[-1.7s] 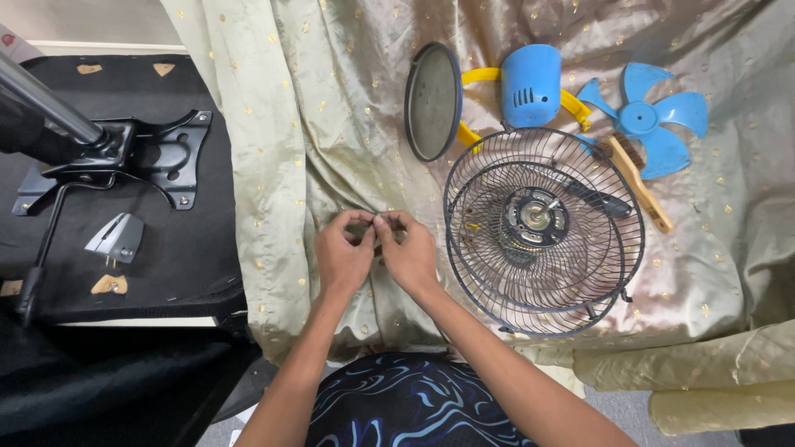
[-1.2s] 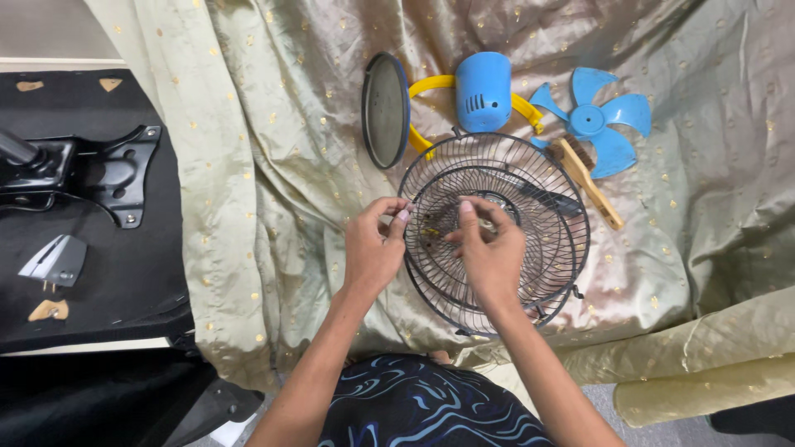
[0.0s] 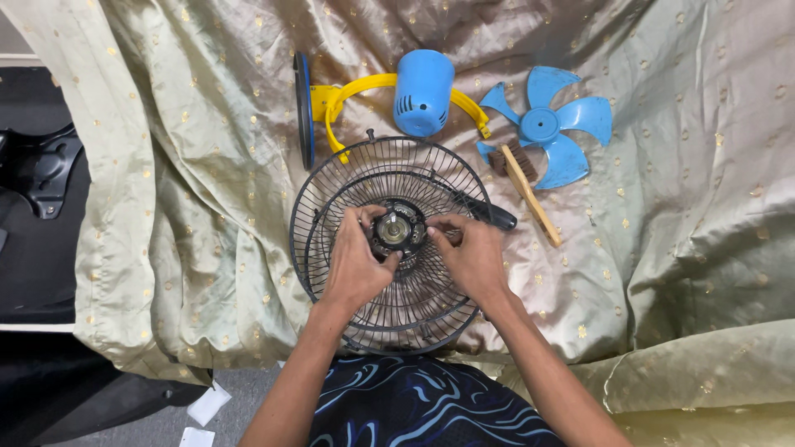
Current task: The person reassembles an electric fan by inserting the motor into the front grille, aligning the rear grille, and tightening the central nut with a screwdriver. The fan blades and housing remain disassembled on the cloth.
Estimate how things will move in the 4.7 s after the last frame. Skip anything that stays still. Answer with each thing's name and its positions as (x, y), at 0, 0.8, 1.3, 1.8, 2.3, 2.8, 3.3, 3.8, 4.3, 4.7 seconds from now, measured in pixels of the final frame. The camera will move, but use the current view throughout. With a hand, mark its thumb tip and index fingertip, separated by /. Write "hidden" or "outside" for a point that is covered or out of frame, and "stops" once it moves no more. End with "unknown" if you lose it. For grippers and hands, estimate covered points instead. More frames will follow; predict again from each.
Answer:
small metal screw: (427, 225) (435, 214) hidden hidden hidden hidden hidden (367, 214) (365, 224) hidden
left hand: (398, 255)/(374, 215) (386, 249)/(353, 217) (327, 223)/(297, 209) (301, 252)/(289, 241) (312, 268)/(295, 258) (310, 255)/(295, 251) (309, 259)/(296, 254) (311, 260)/(294, 255) (308, 264)/(294, 258) (321, 242)/(307, 225)
right hand: (430, 232)/(431, 220) (439, 222)/(436, 212) (514, 203)/(507, 203) (487, 194)/(477, 195) (477, 177)/(470, 177) (479, 183)/(476, 183) (475, 182)/(478, 174) (373, 215)/(371, 204) (368, 223)/(373, 219) (365, 220)/(379, 214)

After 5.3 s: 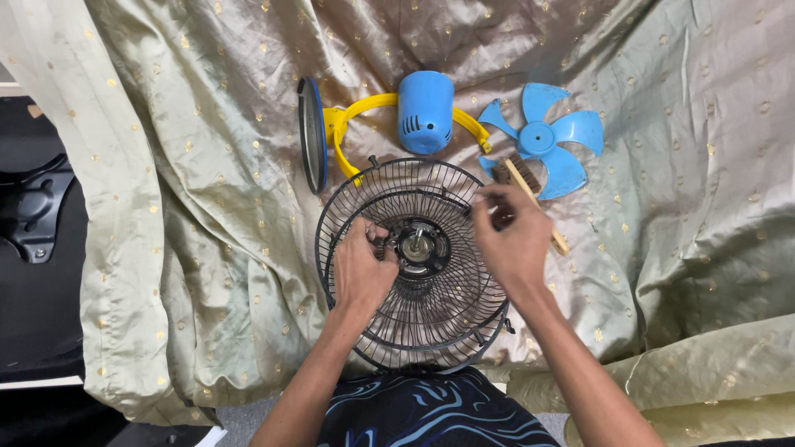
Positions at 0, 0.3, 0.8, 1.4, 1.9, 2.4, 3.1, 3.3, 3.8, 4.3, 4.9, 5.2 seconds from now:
black-handled screwdriver: (496, 217) (496, 217) (494, 218) (484, 183) (449, 197) (436, 195) (415, 189) (430, 191) (427, 185) (422, 184) (410, 189) (420, 185)
right hand: (481, 206)/(487, 197) (536, 246)/(540, 232) (507, 233)/(513, 211) (495, 155)/(524, 113) (457, 177)/(478, 146) (442, 177)/(465, 139) (402, 173)/(435, 137) (402, 170)/(438, 140) (402, 173)/(439, 145) (396, 173)/(436, 140) (392, 182)/(433, 151) (393, 184)/(421, 130)

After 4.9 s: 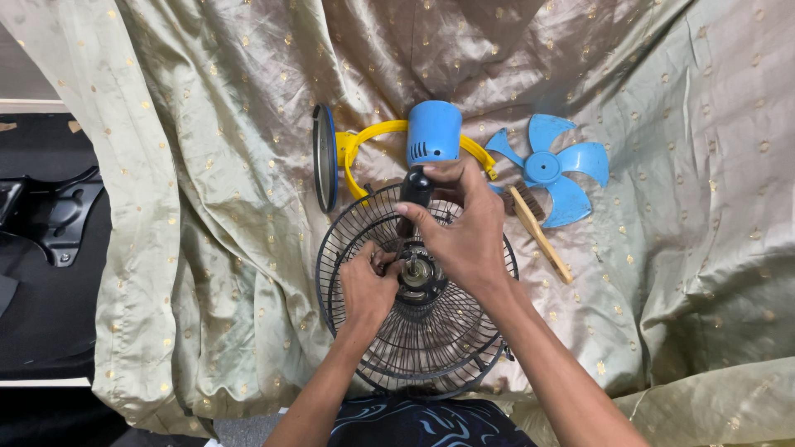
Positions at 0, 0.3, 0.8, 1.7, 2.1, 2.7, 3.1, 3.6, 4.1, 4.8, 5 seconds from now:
black-handled screwdriver: (410, 212) (420, 210) (419, 200) (422, 200) (428, 209) (422, 201) (419, 205) (418, 205) (427, 203) (426, 213) (419, 219)
left hand: (399, 263)/(383, 266) (400, 265)/(384, 268) (402, 264)/(391, 259) (399, 263)/(382, 270) (401, 262)/(391, 262) (403, 262)/(397, 259) (405, 262)/(396, 260) (404, 263)/(398, 256) (404, 263)/(396, 260) (410, 277)/(388, 258) (409, 275)/(385, 260)
right hand: (397, 204)/(436, 177) (398, 207)/(426, 158) (399, 201)/(433, 164) (402, 197)/(443, 152) (413, 190)/(449, 168) (406, 204)/(444, 175) (397, 210)/(441, 180) (405, 199)/(446, 185) (417, 191)/(447, 169) (404, 211)/(448, 180) (403, 208)/(445, 185)

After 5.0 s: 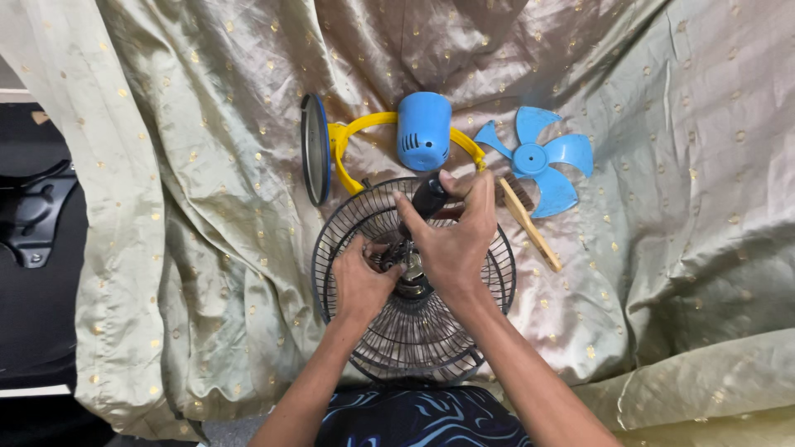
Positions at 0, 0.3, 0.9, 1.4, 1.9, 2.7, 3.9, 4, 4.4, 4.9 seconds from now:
black-handled screwdriver: (417, 212) (416, 204) (414, 192) (415, 183) (410, 178) (407, 189) (529, 180) (543, 192) (465, 233) (512, 261)
left hand: (406, 268)/(381, 254) (403, 268)/(381, 257) (404, 266)/(377, 259) (406, 266)/(378, 257) (405, 266)/(380, 257) (405, 265)/(378, 254) (362, 224)/(384, 236) (368, 218)/(394, 225) (415, 209)/(442, 196) (417, 293)/(395, 233)
right hand: (401, 201)/(442, 177) (399, 195)/(445, 173) (394, 175)/(442, 150) (401, 168)/(430, 146) (402, 176)/(423, 143) (389, 200)/(402, 148) (553, 133)/(597, 108) (568, 137)/(591, 108) (432, 233)/(435, 225) (480, 261)/(485, 254)

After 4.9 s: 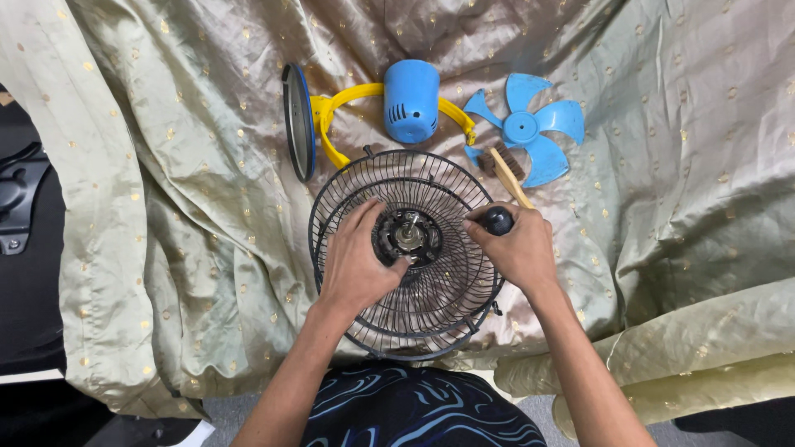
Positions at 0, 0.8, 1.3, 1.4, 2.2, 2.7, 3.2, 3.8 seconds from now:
black-handled screwdriver: (499, 223) (422, 253) (424, 251) (428, 253) (456, 247) (465, 234) (507, 242) (501, 261)
left hand: (404, 261)/(378, 201) (391, 287)/(370, 216) (384, 286)/(376, 215) (390, 289)/(375, 214) (423, 282)/(373, 206) (430, 276)/(365, 215) (410, 240)/(374, 216) (417, 229)/(404, 228)
right hand: (467, 225)/(472, 217) (403, 257)/(412, 241) (407, 254)/(416, 237) (414, 262)/(425, 239) (432, 257)/(444, 228) (447, 237)/(460, 235) (482, 236)/(493, 237) (476, 255)/(487, 254)

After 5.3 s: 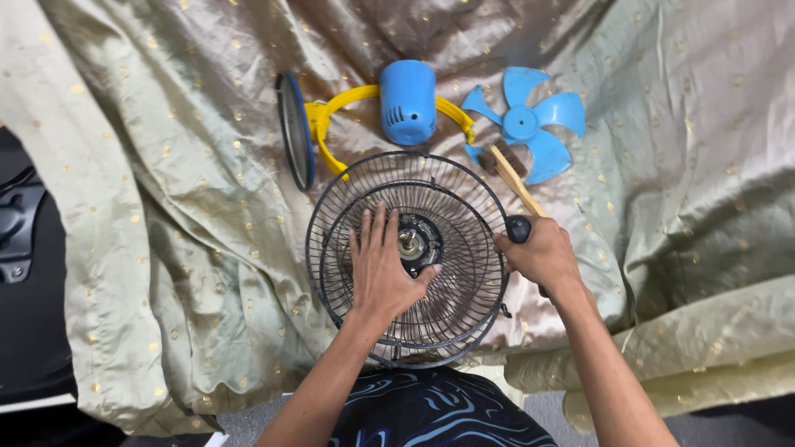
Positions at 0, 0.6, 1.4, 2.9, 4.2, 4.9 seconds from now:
black-handled screwdriver: (522, 236) (528, 255) (525, 232) (433, 211) (490, 181) (482, 181)
left hand: (434, 271)/(389, 211) (442, 262)/(401, 213) (449, 259)/(412, 214) (440, 253)/(411, 214) (426, 231)/(418, 227) (426, 230)/(416, 227)
right hand: (496, 240)/(509, 247) (506, 265)/(517, 269) (503, 232)/(515, 228) (414, 222)/(439, 215) (489, 172)/(507, 138) (476, 173)/(493, 139)

